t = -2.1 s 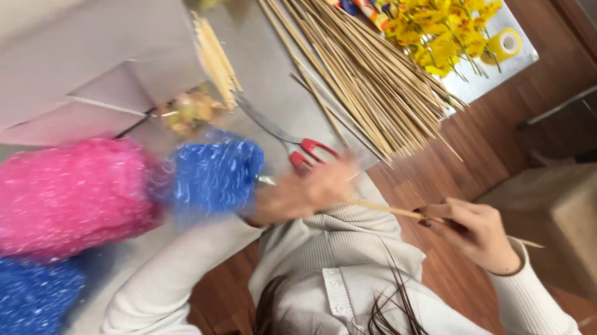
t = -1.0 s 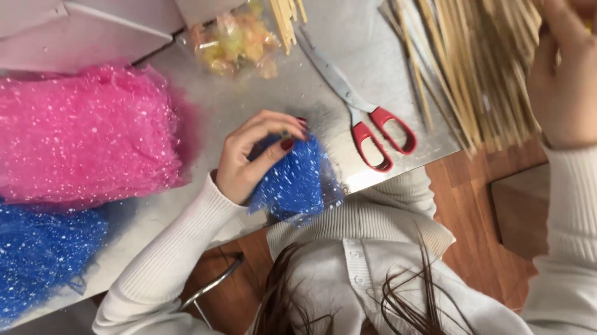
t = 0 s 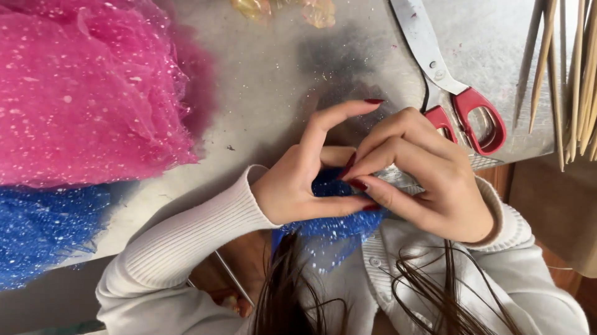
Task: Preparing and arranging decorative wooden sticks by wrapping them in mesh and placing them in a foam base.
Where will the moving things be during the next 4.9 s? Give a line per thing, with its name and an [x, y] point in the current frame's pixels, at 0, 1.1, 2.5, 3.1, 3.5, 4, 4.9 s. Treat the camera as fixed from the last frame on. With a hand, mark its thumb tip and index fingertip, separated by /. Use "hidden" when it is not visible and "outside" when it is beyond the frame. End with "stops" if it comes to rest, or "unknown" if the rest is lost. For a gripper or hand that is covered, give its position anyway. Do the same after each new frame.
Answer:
piece of blue glitter mesh: [331, 219] [327, 213] [317, 196] [320, 203] [330, 203] [326, 209] [307, 208]
red-handled scissors: [440, 76] [440, 76] [426, 196] [407, 194] [386, 203] [380, 198] [376, 203]
small piece of yellowish tape: hidden hidden [326, 156] [315, 168] [339, 156] [332, 153] [316, 162]
left hand: [368, 205]/[365, 106] [366, 192]/[385, 162] [319, 183]/[341, 130] [310, 193]/[346, 123] [332, 169]/[363, 154] [322, 172]/[354, 149] [312, 174]/[336, 166]
right hand: [366, 176]/[357, 173] [376, 167]/[376, 172] [430, 210]/[467, 212] [413, 191]/[435, 194] [388, 250]/[388, 233] [382, 253]/[385, 227] [393, 252]/[392, 237]

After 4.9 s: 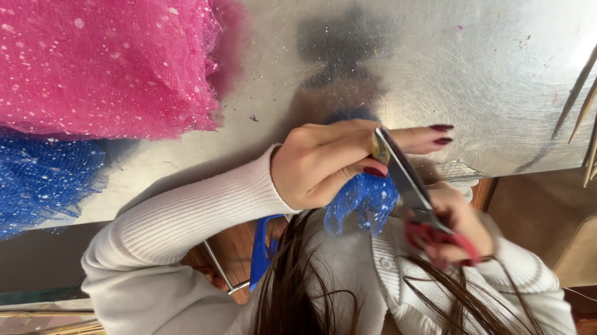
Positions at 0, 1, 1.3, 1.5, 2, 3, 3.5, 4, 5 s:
piece of blue glitter mesh: [362, 197] [344, 200] [361, 189] [365, 188] [368, 190] [355, 199] [347, 208] [358, 198] [449, 130]
red-handled scissors: [417, 200] [533, 178] [487, 83] [470, 71] [452, 78] stops
small piece of yellowish tape: [380, 147] [401, 148] [414, 131] [417, 128] [429, 153] [557, 78] hidden hidden hidden
left hand: [376, 160]/[400, 155] [373, 166]/[375, 155] [387, 145]/[395, 137] [390, 142]/[394, 131] [399, 161]/[402, 146] [389, 151]/[428, 123] [390, 160]/[426, 132] [367, 149]/[362, 116] [330, 90]/[345, 81]
right hand: [433, 252]/[422, 236] [502, 207]/[513, 195] [509, 123]/[534, 127] [501, 127]/[519, 120] [432, 158]/[443, 155] [582, 86]/[561, 94] unknown

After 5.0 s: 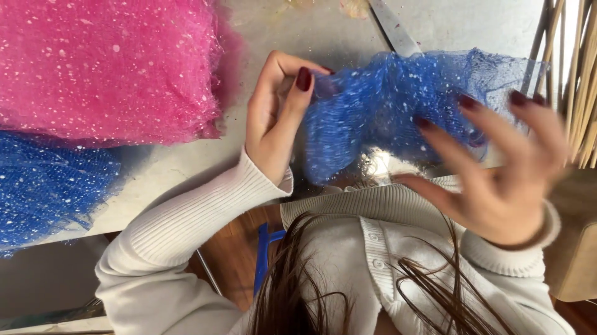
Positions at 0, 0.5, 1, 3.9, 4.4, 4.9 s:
piece of blue glitter mesh: [401, 107] [417, 147] [396, 146] hidden hidden hidden
clump of yellowish tape scraps: [340, 7] [340, 7] [340, 7] [367, 4] outside outside
left hand: [307, 79]/[321, 77] [319, 130]/[343, 56] [308, 133]/[301, 118] [418, 59]/outside outside outside/[258, 9]
right hand: [405, 167]/[438, 115] [584, 136]/[541, 116] [524, 199]/[585, 109] outside outside outside

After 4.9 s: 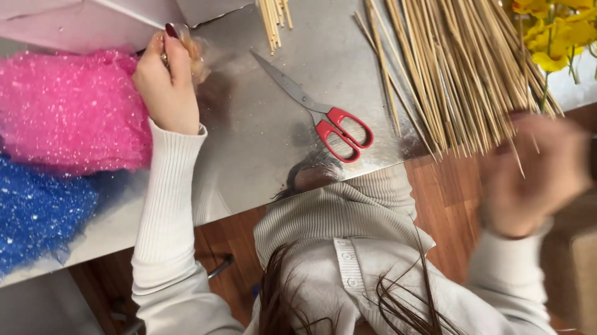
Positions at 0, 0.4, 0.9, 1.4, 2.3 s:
clump of yellowish tape scraps: [189, 54] [313, 165] [298, 173] [293, 176] [319, 229]
left hand: [168, 40]/[186, 56] [295, 145]/[309, 168] [287, 155]/[313, 129] [274, 144]/[284, 160] [327, 235]/[344, 217]
right hand: [512, 144]/[507, 134] [305, 199]/[328, 168] [310, 162]/[307, 156] [295, 190]/[298, 185] [438, 333]/[451, 315]

